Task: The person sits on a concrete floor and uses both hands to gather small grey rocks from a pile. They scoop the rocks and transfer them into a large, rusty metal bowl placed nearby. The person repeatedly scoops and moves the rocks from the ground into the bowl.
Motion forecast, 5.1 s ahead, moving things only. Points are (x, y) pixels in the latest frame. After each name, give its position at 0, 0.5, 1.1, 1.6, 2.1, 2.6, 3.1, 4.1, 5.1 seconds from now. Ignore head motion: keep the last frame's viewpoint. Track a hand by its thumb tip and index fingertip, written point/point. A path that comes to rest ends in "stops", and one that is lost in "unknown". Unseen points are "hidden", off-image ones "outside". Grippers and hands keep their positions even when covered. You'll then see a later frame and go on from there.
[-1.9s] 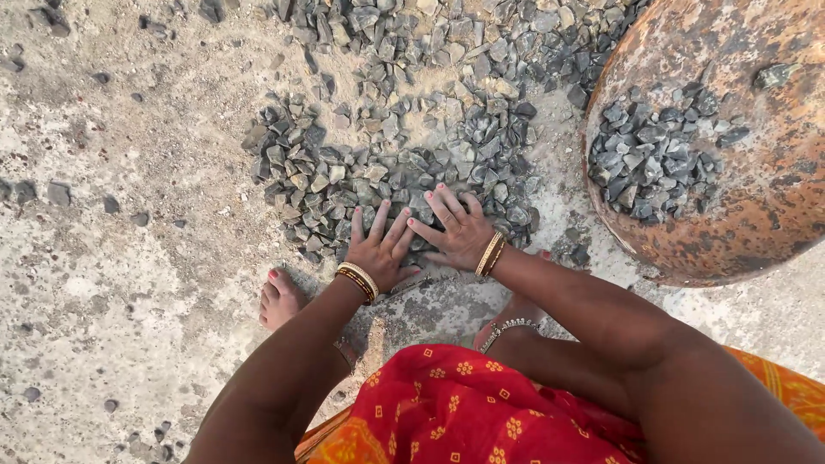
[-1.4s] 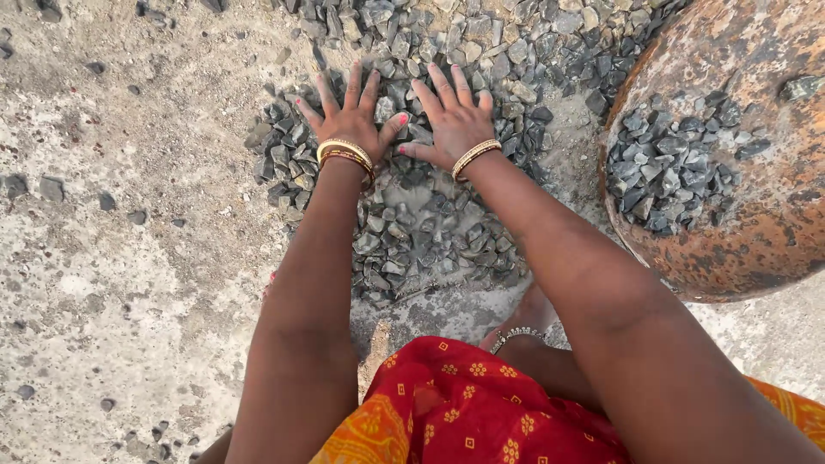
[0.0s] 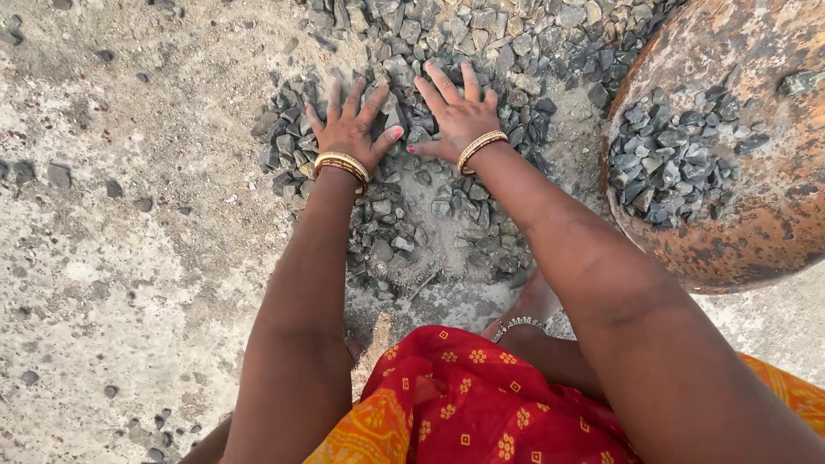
pile of small grey rocks: (406, 139) (416, 174) (412, 132) (410, 144) (431, 139) (431, 159) (413, 126) (426, 172) (419, 146)
left hand: (407, 142)/(389, 92) (428, 268)/(428, 216) (410, 171)/(401, 125) (291, 180)/(255, 163) (400, 171)/(367, 141) (427, 268)/(437, 229) (405, 157)/(400, 91) (424, 229)/(416, 175) (411, 178)/(413, 106)
right hand: (414, 162)/(416, 85) (437, 253)/(434, 203) (428, 177)/(432, 108) (529, 134)/(557, 109) (458, 152)/(507, 116) (435, 254)/(429, 207) (415, 155)/(420, 80) (435, 224)/(450, 155) (430, 168)/(442, 85)

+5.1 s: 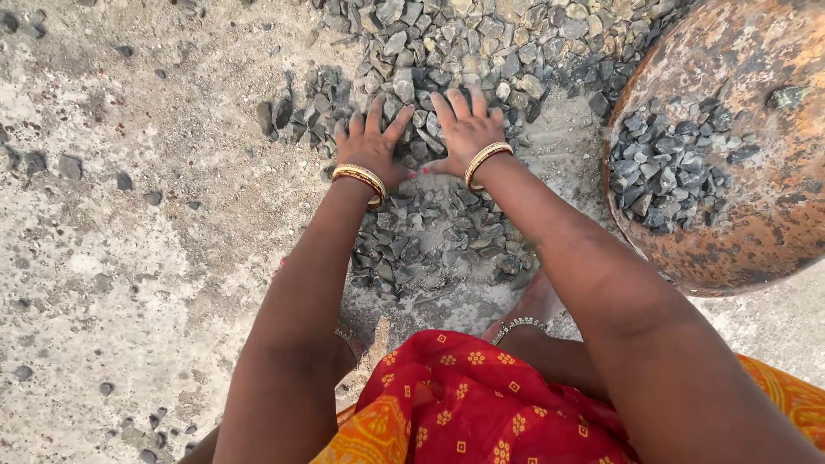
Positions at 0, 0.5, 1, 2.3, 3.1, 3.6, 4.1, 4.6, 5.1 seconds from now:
pile of small grey rocks: (419, 148) (425, 177) (415, 121) (412, 137) (424, 182) (423, 157) (422, 166) (429, 183) (425, 130)
left hand: (411, 181)/(412, 108) (423, 265)/(431, 215) (404, 136)/(387, 43) (423, 148)/(406, 71) (421, 268)/(431, 214) (423, 149)/(407, 96) (423, 173)/(399, 121) (423, 272)/(439, 230) (408, 86)/(390, 33)
right hand: (430, 170)/(441, 87) (437, 251)/(436, 189) (434, 156)/(420, 64) (417, 149)/(410, 64) (444, 263)/(441, 198) (447, 137)/(447, 73) (419, 187)/(445, 116) (450, 257)/(434, 212) (433, 101)/(451, 46)

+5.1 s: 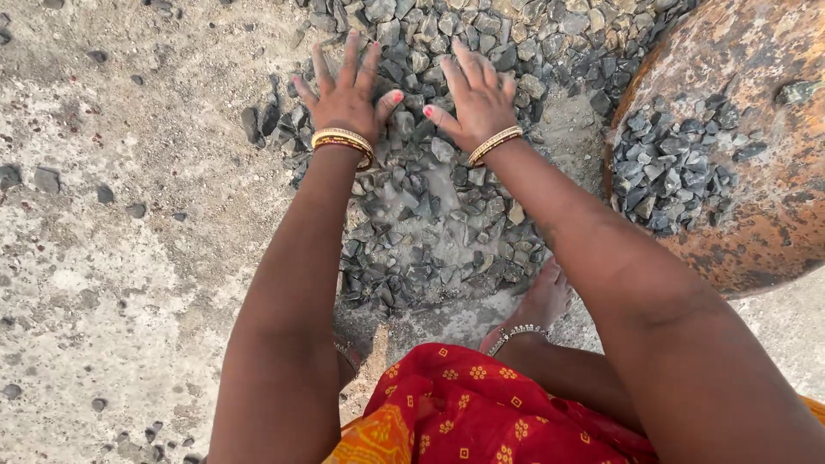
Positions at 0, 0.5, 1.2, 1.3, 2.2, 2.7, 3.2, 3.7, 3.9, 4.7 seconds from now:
pile of small grey rocks: (419, 148) (426, 149) (423, 189) (422, 191) (425, 175) (429, 193) (420, 153) (419, 171) (418, 194) (417, 149)
left hand: (401, 104)/(381, 51) (423, 33)/outside (424, 281)/(431, 236) (426, 279)/(433, 233) (368, 139)/(334, 86) (432, 285)/(446, 246) (402, 132)/(396, 82) (417, 170)/(409, 115) (399, 223)/(396, 174) (406, 118)/(399, 60)
right hand: (427, 118)/(444, 63) (400, 76)/outside (435, 273)/(430, 217) (432, 269)/(431, 217) (467, 123)/(524, 72) (455, 264)/(446, 214) (444, 163)/(435, 110) (425, 188)/(440, 106) (444, 245)/(445, 173) (423, 87)/(439, 24)

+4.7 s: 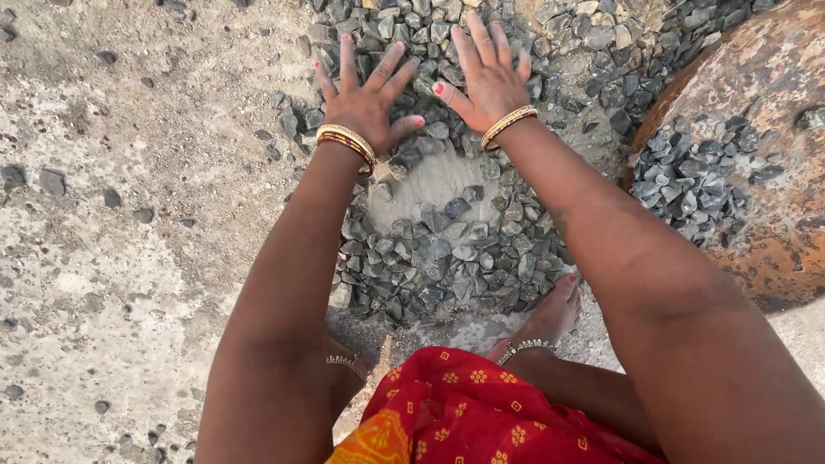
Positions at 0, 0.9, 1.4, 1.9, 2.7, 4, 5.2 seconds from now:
pile of small grey rocks: (428, 155) (421, 210) (423, 210) (429, 194) (424, 221) (418, 194) (418, 210)
left hand: (419, 123)/(414, 65) (425, 215)/(419, 162) (415, 203)/(409, 156) (357, 134)/(323, 91) (405, 278)/(414, 243) (436, 301)/(447, 261) (415, 216)/(401, 167)
right hand: (437, 93)/(456, 30) (424, 210)/(433, 145) (436, 200)/(436, 149) (480, 101)/(515, 48) (456, 273)/(446, 233) (444, 276)/(441, 231) (416, 215)/(414, 164)

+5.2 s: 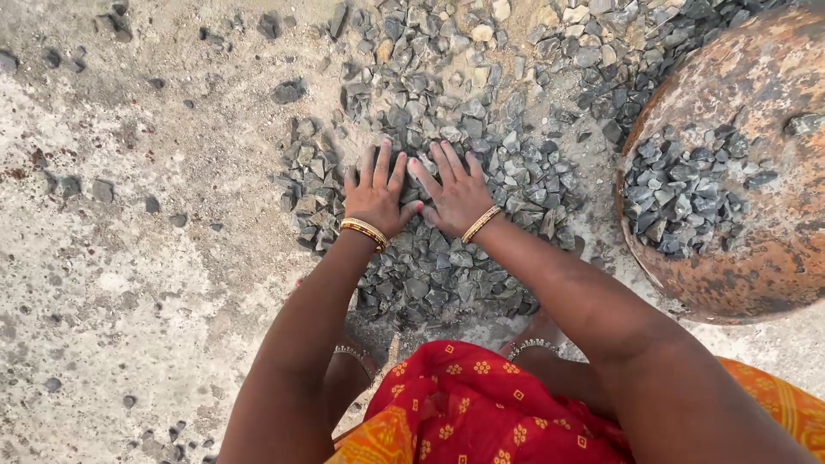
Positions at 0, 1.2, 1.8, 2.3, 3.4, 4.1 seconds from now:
pile of small grey rocks: (423, 200) (423, 176) (426, 189) (429, 183) (435, 181) (419, 183)
left hand: (420, 206)/(407, 158) (412, 115)/(378, 68) (441, 281)/(457, 253) (428, 150)/(414, 103) (462, 285)/(478, 245) (340, 113)/(312, 71)
right hand: (421, 205)/(419, 155) (427, 107)/(435, 59) (456, 259)/(450, 216) (461, 143)/(478, 94) (477, 264)/(477, 220) (442, 85)/(461, 27)

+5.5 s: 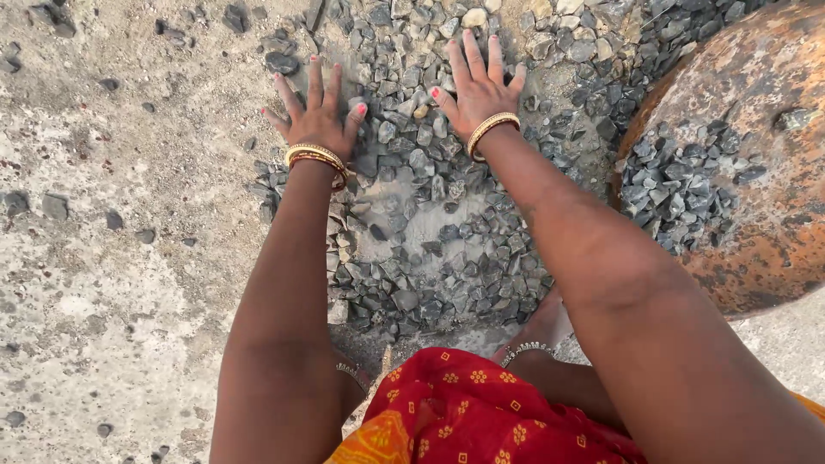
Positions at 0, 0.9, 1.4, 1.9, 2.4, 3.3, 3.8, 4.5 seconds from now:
pile of small grey rocks: (419, 180) (418, 209) (433, 200) (427, 203) (423, 197) (408, 196) (417, 214) (403, 183)
left hand: (365, 115)/(340, 67) (498, 292)/(502, 243) (500, 218)/(505, 167) (451, 201)/(433, 147) (468, 260)/(473, 223) (376, 177)/(349, 140) (400, 280)/(404, 246) (342, 113)/(307, 75)
right hand: (435, 102)/(451, 49) (496, 230)/(507, 191) (507, 154)/(539, 115) (479, 182)/(511, 141) (470, 241)/(474, 200) (404, 186)/(411, 131) (424, 276)/(414, 237) (389, 124)/(388, 65)

